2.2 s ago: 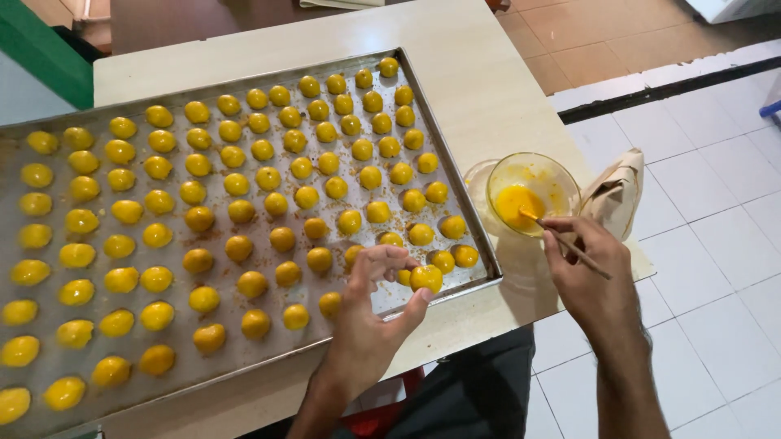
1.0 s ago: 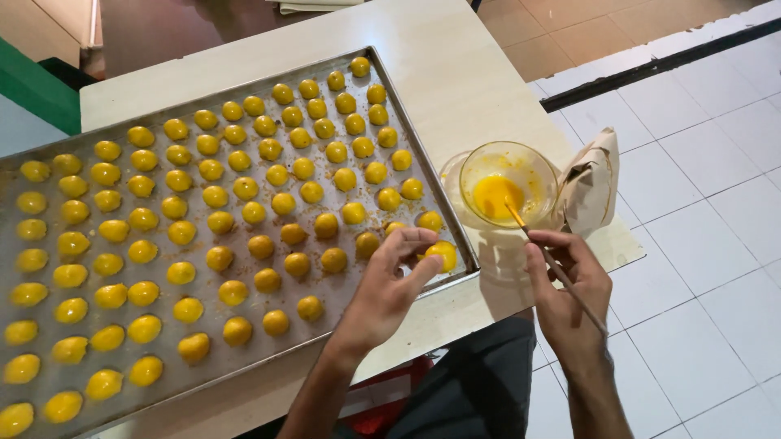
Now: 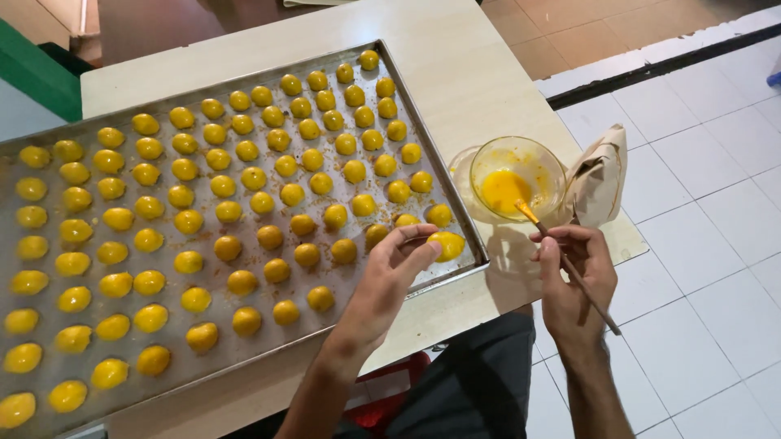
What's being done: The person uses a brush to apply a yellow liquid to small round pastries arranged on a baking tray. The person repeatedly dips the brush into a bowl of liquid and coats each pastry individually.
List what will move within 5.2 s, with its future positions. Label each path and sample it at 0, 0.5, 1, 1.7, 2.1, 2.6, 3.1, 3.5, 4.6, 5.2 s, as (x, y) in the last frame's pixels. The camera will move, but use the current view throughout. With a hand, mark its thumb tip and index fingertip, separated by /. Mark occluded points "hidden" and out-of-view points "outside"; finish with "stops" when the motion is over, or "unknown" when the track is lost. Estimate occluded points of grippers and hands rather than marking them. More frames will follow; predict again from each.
wooden-handled brush: (567, 266) (582, 267) (536, 290) (433, 304) (427, 310) (423, 313) (418, 315) (425, 311) stops
round yellow pastry: (445, 246) (466, 221) (450, 228) (340, 250) (332, 252) (345, 253) (336, 245) (332, 246) (335, 248) (345, 252)
left hand: (441, 245)/(437, 230) (469, 221)/(454, 202) (448, 239)/(428, 201) (353, 261)/(309, 233) (347, 264)/(297, 230) (354, 270)/(317, 231) (337, 259)/(295, 220) (335, 261)/(294, 228) (333, 259)/(302, 230) (345, 266)/(315, 231)
right hand: (548, 239)/(553, 231) (553, 230)/(560, 224) (510, 263)/(511, 256) (410, 288)/(424, 275) (409, 295)/(418, 281) (397, 293)/(402, 280) (388, 289)/(386, 281) (401, 290)/(404, 277) (401, 291)/(404, 279) (407, 289)/(414, 278)

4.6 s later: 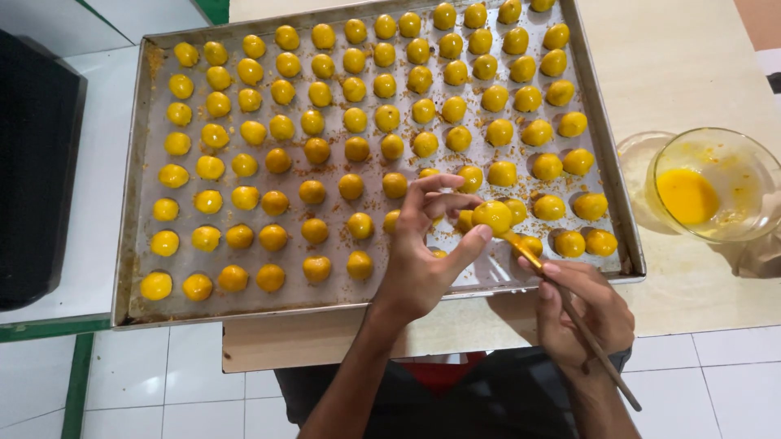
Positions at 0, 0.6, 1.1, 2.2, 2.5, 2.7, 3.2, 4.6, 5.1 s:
left hand: (486, 230)/(458, 189) (498, 241)/(471, 194) (481, 226)/(458, 188) (484, 228)/(458, 191) (494, 235)/(466, 193) (491, 232)/(467, 194) (485, 229)/(460, 191) (490, 232)/(467, 193) (493, 238)/(470, 197)
right hand: (546, 283)/(553, 271) (555, 283)/(564, 272) (533, 282)/(537, 272) (532, 286)/(536, 275) (551, 287)/(561, 273) (543, 282)/(551, 271) (538, 280)/(542, 273) (547, 290)/(549, 275) (546, 286)/(550, 274)

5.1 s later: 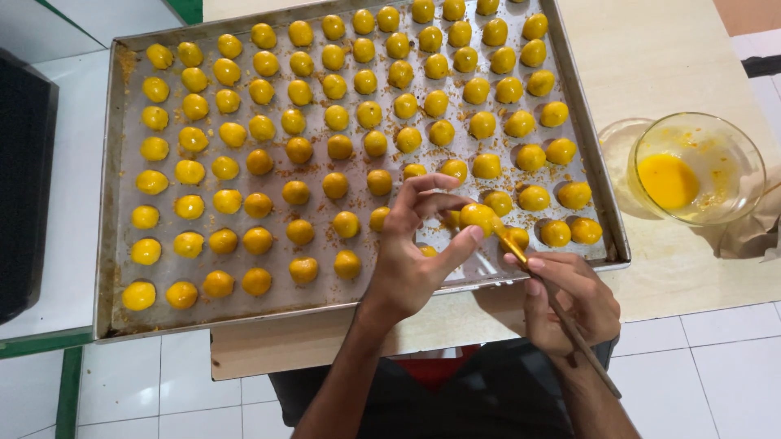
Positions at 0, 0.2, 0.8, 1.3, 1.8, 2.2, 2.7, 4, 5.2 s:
wooden-handled brush: (554, 305) (550, 314) (576, 303) (556, 306) (566, 299) (575, 301) (610, 309) (633, 326) (637, 319)
round yellow pastry: (477, 219) (471, 215) (477, 220) (478, 221) (481, 220) (478, 219) (478, 249) (478, 255) (469, 251)
left hand: (477, 231)/(453, 190) (472, 225)/(445, 186) (484, 235)/(452, 188) (484, 238)/(465, 189) (486, 235)/(464, 192) (488, 236)/(456, 193) (485, 264)/(472, 220) (486, 267)/(466, 226) (413, 248)/(405, 225)
right hand: (532, 277)/(535, 265) (524, 282)/(525, 269) (555, 271)/(564, 263) (527, 273)/(528, 264) (538, 254)/(538, 248) (548, 257)/(549, 250) (589, 264)/(588, 259) (609, 278)/(608, 272) (613, 274)/(612, 267)

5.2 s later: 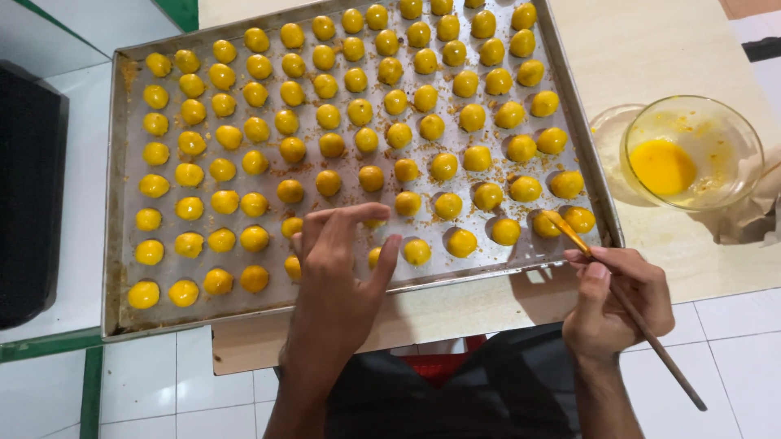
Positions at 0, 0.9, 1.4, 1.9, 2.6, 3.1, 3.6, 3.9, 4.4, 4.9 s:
wooden-handled brush: (626, 307) (545, 302) (549, 315) (553, 302) (543, 308) (568, 312) (544, 313) (564, 313) (520, 316) (529, 308)
left hand: (397, 241)/(389, 218) (409, 265)/(404, 255) (411, 263)/(405, 254) (409, 267)/(404, 255) (406, 265)/(402, 254) stops
right hand: (601, 262)/(601, 256) (491, 265)/(485, 258) (496, 283)/(486, 276) (504, 268)/(497, 259) (490, 274)/(483, 264) (520, 275)/(513, 265) (495, 280)/(486, 271) (517, 281)/(510, 272) (473, 286)/(466, 275) (479, 272)/(477, 261)

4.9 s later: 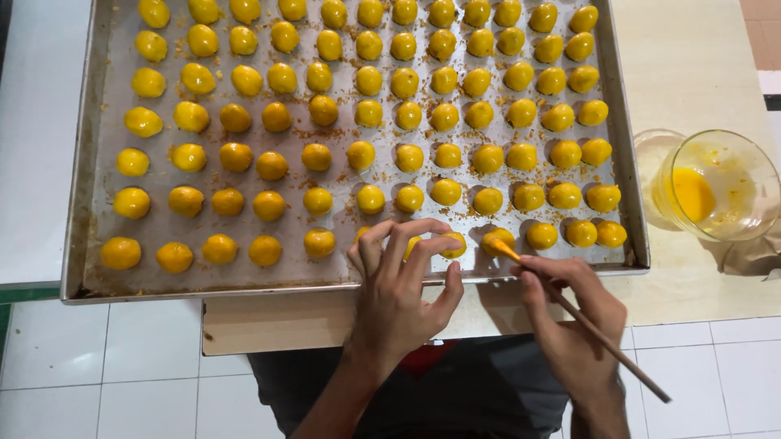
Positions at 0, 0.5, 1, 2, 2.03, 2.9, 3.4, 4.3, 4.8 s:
wooden-handled brush: (578, 317) (606, 320) (602, 323) (631, 343) (633, 343) (672, 322) (644, 317) (652, 312) (633, 320)
left hand: (454, 260)/(454, 248) (454, 260)/(455, 246) (454, 261)/(456, 247) (454, 259)/(457, 248) (455, 260)/(457, 248) (465, 248)/(478, 244) (447, 265)/(449, 228) (469, 261)/(448, 241) (470, 264)/(460, 230)
right hand: (525, 274)/(525, 262) (557, 276)/(555, 265) (553, 277)/(551, 267) (588, 296)/(586, 286) (587, 293)/(586, 283) (642, 275)/(642, 269) (618, 268)/(630, 273) (632, 263)/(635, 263) (594, 256)/(594, 257)

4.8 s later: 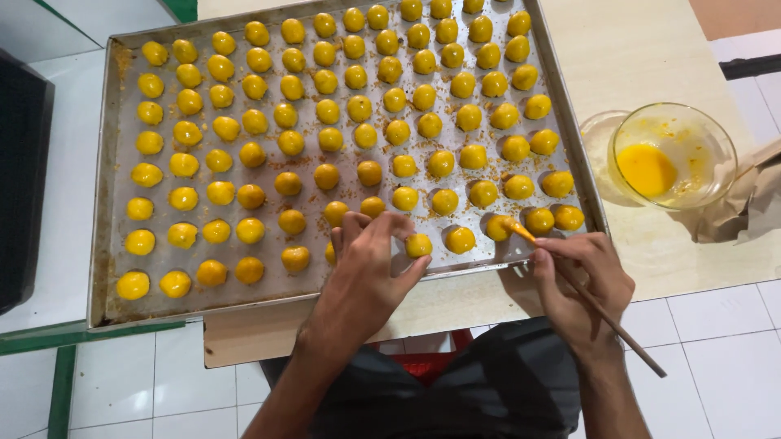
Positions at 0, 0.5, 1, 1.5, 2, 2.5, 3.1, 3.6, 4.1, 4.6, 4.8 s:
wooden-handled brush: (583, 298) (597, 311) (596, 311) (701, 294) (748, 176) (703, 187) (723, 194) (719, 202) (740, 231) (707, 259) (693, 254)
round yellow pastry: (419, 245) (417, 243) (420, 248) (441, 237) (450, 240) (419, 234) (426, 234) stops
left hand: (426, 263)/(411, 232) (431, 257)/(416, 233) (430, 262)/(415, 240) (453, 251)/(443, 226) (461, 255)/(448, 231) (427, 251)/(414, 228) (433, 251)/(418, 214) stops
right hand: (541, 241)/(540, 241) (547, 262)/(548, 260) (540, 270)/(540, 264) (657, 236)/(653, 232) (680, 170)/(673, 172) (665, 180)/(660, 167) (672, 176)/(667, 166) (666, 184)/(663, 169) (681, 194)/(680, 175) (675, 220)/(676, 204) (663, 221)/(667, 204)

